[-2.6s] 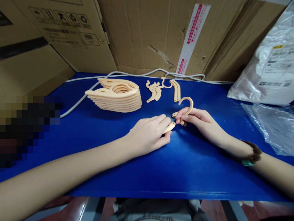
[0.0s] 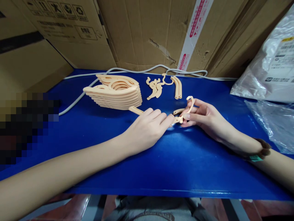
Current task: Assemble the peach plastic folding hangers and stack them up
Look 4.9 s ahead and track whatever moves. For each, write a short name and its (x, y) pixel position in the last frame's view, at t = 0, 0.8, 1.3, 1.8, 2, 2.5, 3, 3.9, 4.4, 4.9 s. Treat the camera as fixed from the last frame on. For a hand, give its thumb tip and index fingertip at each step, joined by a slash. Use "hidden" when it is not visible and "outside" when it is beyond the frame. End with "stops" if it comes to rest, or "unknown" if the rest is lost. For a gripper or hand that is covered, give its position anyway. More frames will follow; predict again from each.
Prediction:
peach plastic hanger hook: (191, 106) (194, 107) (194, 107) (191, 110) (190, 110) (167, 103) (168, 100) (162, 105) (169, 104) (171, 104)
peach plastic hanger arm: (154, 117) (154, 119) (156, 119) (150, 124) (150, 126) (150, 133) stops
peach plastic hanger arm: (179, 111) (179, 111) (179, 111) (179, 111) (179, 111) (184, 111) (183, 113) (182, 123) (180, 124) (177, 124)
left hand: (169, 123)/(169, 120) (172, 126)/(168, 123) (172, 126)/(169, 122) (169, 127)/(174, 119) (175, 125)/(172, 128) (171, 117)/(171, 121) (168, 112)/(174, 113) (170, 117)/(171, 117) (170, 117)/(173, 112) (170, 114)/(175, 115)
right hand: (183, 116)/(187, 108) (184, 116)/(182, 93) (185, 115)/(180, 97) (181, 120)/(179, 98) (181, 121)/(178, 97) (185, 112)/(185, 109) (187, 116)/(182, 117) (181, 128)/(183, 128) (179, 129)/(178, 127) (177, 128)/(175, 123)

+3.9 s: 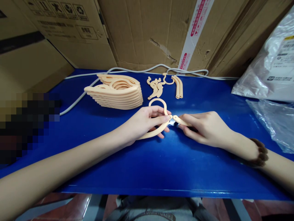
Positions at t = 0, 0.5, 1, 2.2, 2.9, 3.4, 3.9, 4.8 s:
peach plastic hanger hook: (163, 104) (170, 103) (172, 103) (172, 104) (175, 108) (175, 107) (174, 106) (174, 104)
peach plastic hanger arm: (184, 122) (181, 124) (178, 124) (177, 126) (177, 128) (177, 127) (177, 128) (187, 126)
left hand: (172, 117)/(172, 117) (171, 116)/(174, 112) (171, 113)/(176, 114) (169, 117)/(174, 116) (171, 120)/(177, 120) stops
right hand: (182, 127)/(185, 128) (180, 128)/(179, 126) (179, 128)/(177, 122) (177, 131)/(176, 126) (179, 129)/(179, 125) (179, 129)/(178, 124) (178, 132)/(177, 127) (178, 128)/(180, 124)

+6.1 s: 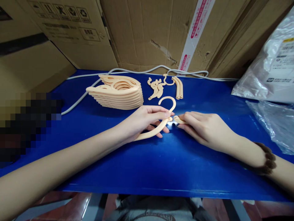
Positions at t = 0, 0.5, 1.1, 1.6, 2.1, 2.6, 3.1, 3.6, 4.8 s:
peach plastic hanger hook: (173, 104) (174, 103) (174, 103) (173, 102) (174, 103) (174, 104) (167, 109) (171, 107) (174, 104)
peach plastic hanger arm: (151, 133) (150, 133) (150, 135) (151, 134) (152, 135) (152, 134) (156, 128) (156, 126) (161, 128)
peach plastic hanger arm: (182, 122) (180, 125) (179, 126) (179, 125) (179, 124) (179, 124) (186, 122) (189, 113) (178, 102)
left hand: (171, 115)/(175, 115) (171, 116)/(177, 112) (172, 120)/(175, 118) (172, 118)/(175, 116) (171, 118)/(175, 116) (172, 120)/(175, 119) (170, 129)/(167, 127) (167, 128)/(165, 125) (171, 132)/(174, 124)
right hand: (180, 127)/(181, 124) (180, 129)/(182, 127) (182, 131)/(177, 124) (181, 131)/(177, 124) (181, 130)/(179, 129) (180, 129)/(178, 129) (183, 126)/(184, 122) (184, 123)/(183, 114) (182, 123)/(175, 113)

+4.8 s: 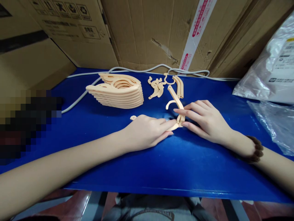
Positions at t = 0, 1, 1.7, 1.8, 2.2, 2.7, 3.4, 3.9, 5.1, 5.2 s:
peach plastic hanger hook: (174, 103) (177, 111) (178, 110) (178, 110) (178, 109) (181, 108) (184, 110) (184, 110) (188, 109) (187, 110)
peach plastic hanger arm: (161, 128) (178, 125) (179, 125) (179, 125) (175, 124) (176, 126) (177, 127) (178, 126) stops
peach plastic hanger arm: (178, 102) (180, 105) (181, 105) (181, 105) (182, 105) (187, 105) (191, 107) (189, 106) (192, 105) (192, 105)
small peach plastic clip: (160, 90) (160, 90) (160, 90) (160, 90) (160, 90) (170, 84) (188, 73) (165, 119) (165, 114) (164, 116)
left hand: (171, 132)/(174, 123) (168, 124)/(171, 122) (168, 125)/(170, 123) (169, 126)/(171, 123) (172, 115)/(169, 114) (165, 83)/(163, 86) (179, 82)/(181, 73) (162, 111)/(160, 115) (169, 118)/(162, 123) (167, 119)/(162, 123)
right hand: (182, 123)/(175, 112) (189, 112)/(184, 113) (187, 111)/(184, 111) (188, 111)/(185, 111) (182, 125)/(176, 119) (182, 129)/(181, 131) (183, 130)/(185, 133) (183, 130)/(182, 129) (181, 128)/(181, 128) (181, 128)/(180, 126)

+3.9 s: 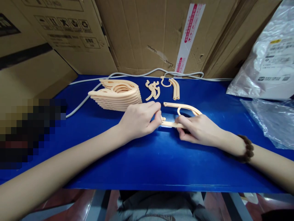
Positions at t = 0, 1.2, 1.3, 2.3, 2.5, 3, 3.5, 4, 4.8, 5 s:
peach plastic hanger arm: (183, 106) (187, 105) (186, 105) (189, 102) (188, 102) stops
small peach plastic clip: (162, 119) (162, 114) (161, 116) (162, 123) (163, 125) (165, 128) (164, 128) (162, 126) stops
left hand: (159, 112)/(157, 116) (165, 118)/(159, 123) (164, 119)/(159, 123) (164, 127)/(159, 127) (166, 129)/(158, 127) (164, 126)/(156, 125) (166, 129)/(156, 125) (167, 128)/(158, 127) (167, 131)/(156, 127) (167, 130)/(156, 126)
right hand: (179, 128)/(178, 128) (177, 127)/(178, 127) (177, 127)/(176, 125) (176, 127)/(174, 122) (177, 128)/(174, 122) (176, 128)/(175, 125) (176, 127)/(177, 126) (177, 127)/(177, 125) (175, 128)/(172, 123) (175, 128)/(172, 122)

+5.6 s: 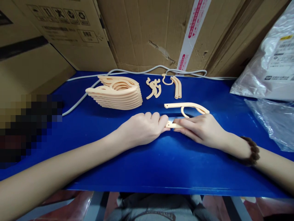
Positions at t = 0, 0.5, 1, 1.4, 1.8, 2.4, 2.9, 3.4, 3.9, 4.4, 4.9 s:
peach plastic hanger hook: (183, 110) (183, 109) (181, 112) (182, 110) (183, 111) (182, 110) (180, 111) (179, 106) (178, 110) (179, 105) (181, 101)
peach plastic hanger arm: (176, 126) (176, 125) (176, 125) (176, 125) (176, 125) (176, 126) (177, 130) (179, 119) (181, 127) (182, 136) (178, 132)
peach plastic hanger arm: (187, 104) (188, 103) (185, 107) (186, 104) (188, 105) (187, 104) (184, 104) (181, 100) (181, 105) (182, 99) (184, 95)
small peach plastic clip: (166, 126) (165, 125) (165, 126) (163, 125) (163, 125) (162, 127) (162, 132) (157, 121) (160, 129) (161, 141) (163, 104)
left hand: (169, 126)/(156, 125) (168, 127)/(156, 124) (169, 126)/(155, 126) (166, 126)/(156, 126) (165, 125)/(155, 126) (165, 127)/(156, 127) (163, 133)/(156, 132) (159, 121)/(152, 121) (159, 128)/(154, 129) (157, 141)/(157, 140) (161, 131)/(162, 131)
right hand: (178, 129)/(174, 124) (177, 128)/(175, 124) (179, 129)/(173, 125) (178, 128)/(173, 123) (178, 128)/(172, 122) (177, 129)/(173, 124) (177, 133)/(174, 128) (189, 110)/(187, 109) (186, 109)/(184, 111) (187, 107)/(184, 109) (188, 107)/(182, 105)

